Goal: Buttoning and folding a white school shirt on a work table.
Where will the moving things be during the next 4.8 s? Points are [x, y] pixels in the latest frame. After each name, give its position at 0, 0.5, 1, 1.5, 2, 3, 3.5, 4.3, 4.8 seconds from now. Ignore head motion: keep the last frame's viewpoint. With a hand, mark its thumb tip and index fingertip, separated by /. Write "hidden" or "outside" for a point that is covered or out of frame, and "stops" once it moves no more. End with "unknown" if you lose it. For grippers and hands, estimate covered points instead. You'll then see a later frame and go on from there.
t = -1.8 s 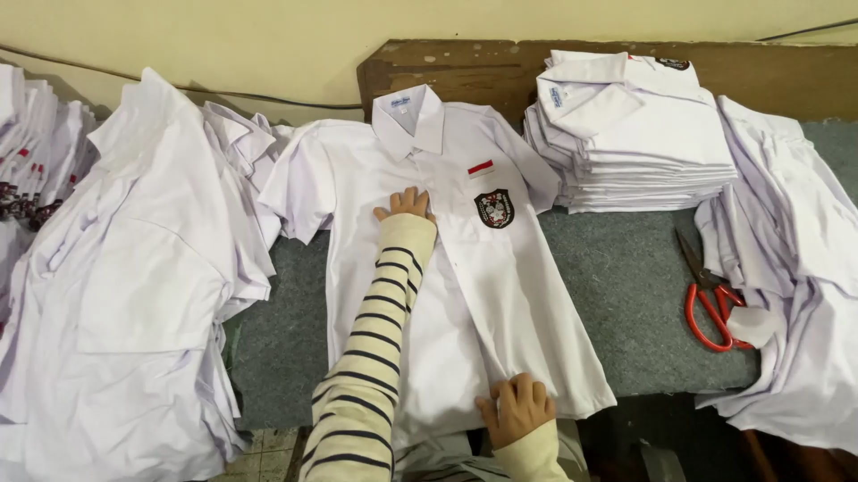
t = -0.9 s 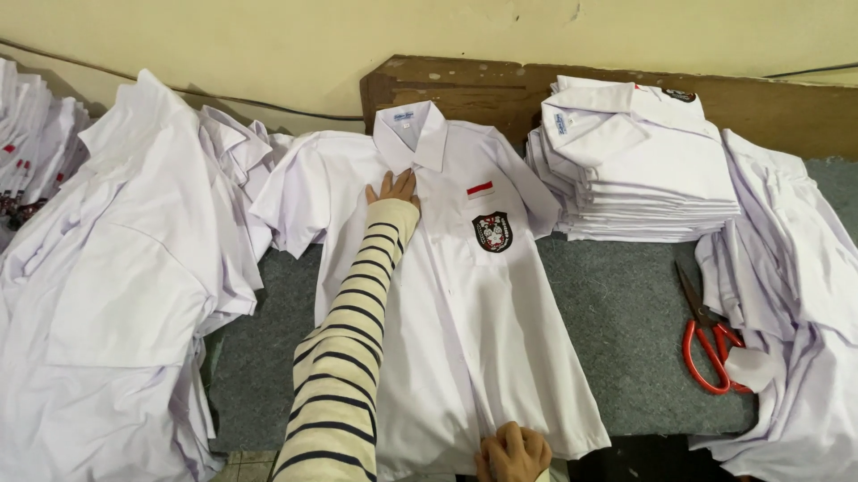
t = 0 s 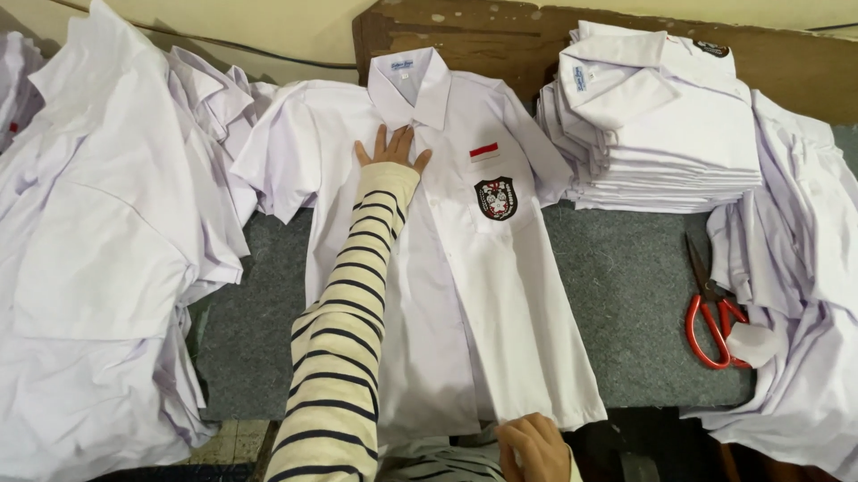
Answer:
left hand: [427, 149]/[408, 128] [426, 154]/[407, 129] [428, 153]/[409, 130] [430, 154]/[412, 130] [402, 151]/[399, 147] [468, 352]/[440, 311] [481, 473]/[468, 411] [403, 289]/[392, 252] [420, 287]/[412, 249]
right hand: [510, 428]/[499, 434] [486, 439]/[464, 430] [594, 393]/[597, 402] [600, 410]/[614, 413] [627, 409]/[615, 409] [611, 406]/[621, 399] [568, 360]/[571, 348] [429, 267]/[444, 261] [431, 265]/[443, 259]

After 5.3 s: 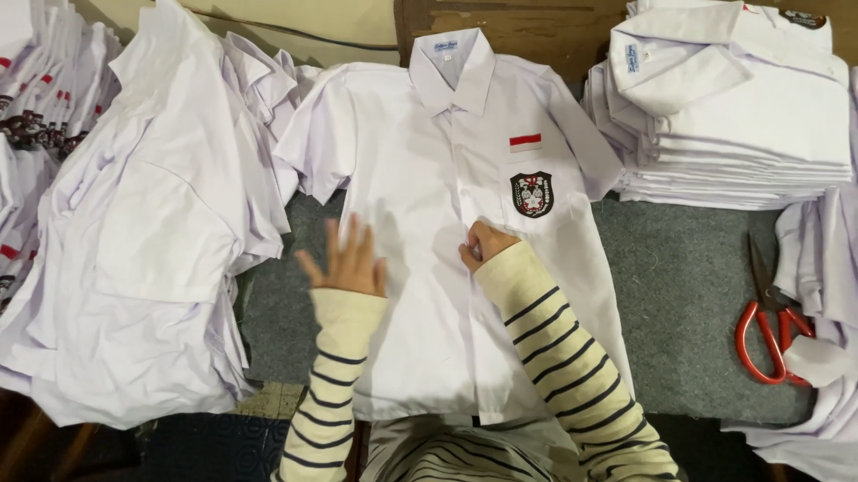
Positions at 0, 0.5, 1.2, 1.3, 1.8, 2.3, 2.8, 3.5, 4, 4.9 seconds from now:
left hand: [384, 259]/[369, 229] [358, 260]/[345, 232] [356, 299]/[349, 278] [409, 289]/[414, 267] [397, 217]/[403, 206] [337, 241]/[304, 222] [328, 238]/[291, 227] [319, 260]/[285, 236] [468, 244]/[461, 240] [467, 247]/[468, 242]
right hand: [462, 250]/[475, 247] [462, 250]/[477, 247] [464, 249]/[477, 245] [467, 249]/[478, 246] [467, 250]/[477, 245] [467, 251]/[478, 246] [468, 250]/[478, 246] [467, 251]/[477, 247] [480, 245]/[486, 229] [477, 241]/[486, 220]

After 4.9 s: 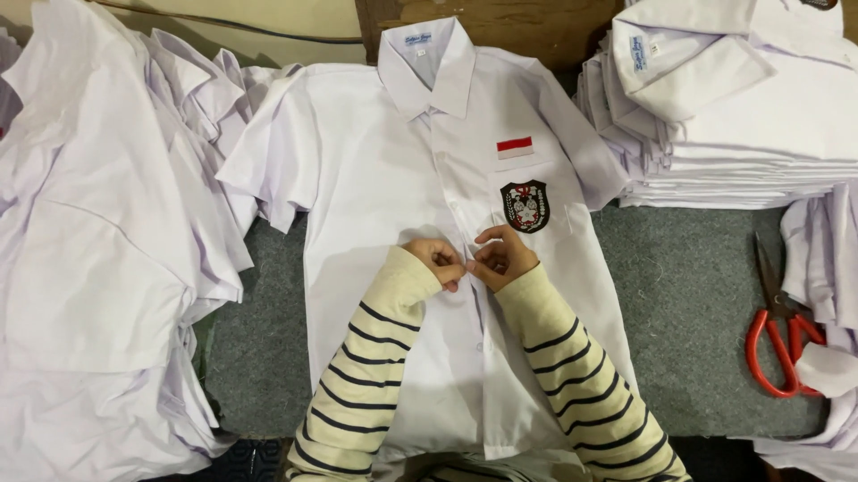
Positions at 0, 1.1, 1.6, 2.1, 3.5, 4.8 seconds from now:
right hand: [471, 266]/[480, 242] [471, 270]/[482, 245] [475, 270]/[483, 245] [467, 278]/[478, 246] [469, 276]/[476, 254] [472, 274]/[475, 261]

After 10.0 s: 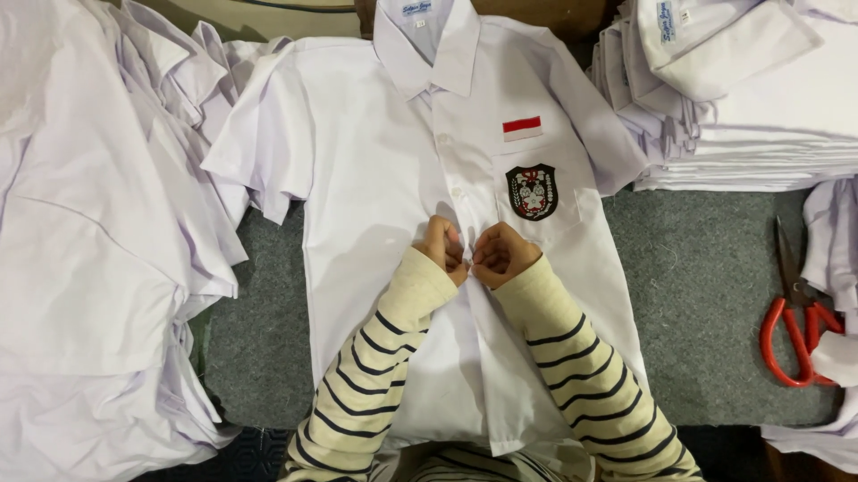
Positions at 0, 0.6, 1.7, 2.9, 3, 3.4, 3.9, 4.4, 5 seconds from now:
white school shirt with badge: [465, 240] [464, 239] [465, 240] [464, 345] [468, 346] [469, 308] [468, 324] [469, 327] [478, 330]
left hand: [464, 264]/[453, 242] [466, 269]/[453, 245] [466, 263]/[448, 240] [451, 247]/[454, 225] [453, 247]/[457, 219] [454, 252]/[455, 223] [456, 242]/[454, 216] [444, 246]/[446, 211] [459, 241]/[453, 205]
right hand: [476, 260]/[476, 244] [472, 254]/[473, 253] [475, 257]/[473, 252] [493, 449]/[483, 429] [520, 444]/[496, 437] outside [490, 449]/[481, 453] [492, 457]/outside [494, 443]/outside

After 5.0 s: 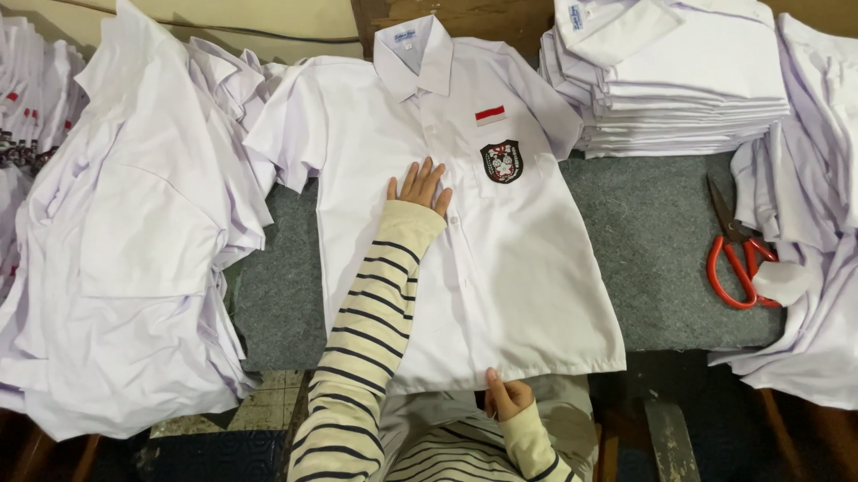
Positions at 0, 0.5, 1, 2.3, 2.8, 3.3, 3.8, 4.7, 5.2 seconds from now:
white school shirt with badge: [453, 214] [452, 216] [456, 213] [455, 215] [452, 220] [452, 220] [452, 220] [456, 219] [450, 177]
left hand: [446, 191]/[441, 167] [440, 194]/[439, 164] [450, 186]/[448, 158] [468, 198]/[448, 152] [455, 291]/[458, 255] [440, 343]/[409, 266] [464, 366]/[436, 277] [348, 245]/[333, 249] [318, 161]/[289, 162]
right hand: [487, 371]/[490, 412] [491, 387]/[498, 425] [495, 383]/[487, 416] [493, 382]/[493, 356] [513, 421]/[511, 414] [510, 348]/[501, 332] [463, 354]/[460, 340] [559, 225]/[578, 218] [576, 124]/[597, 122]

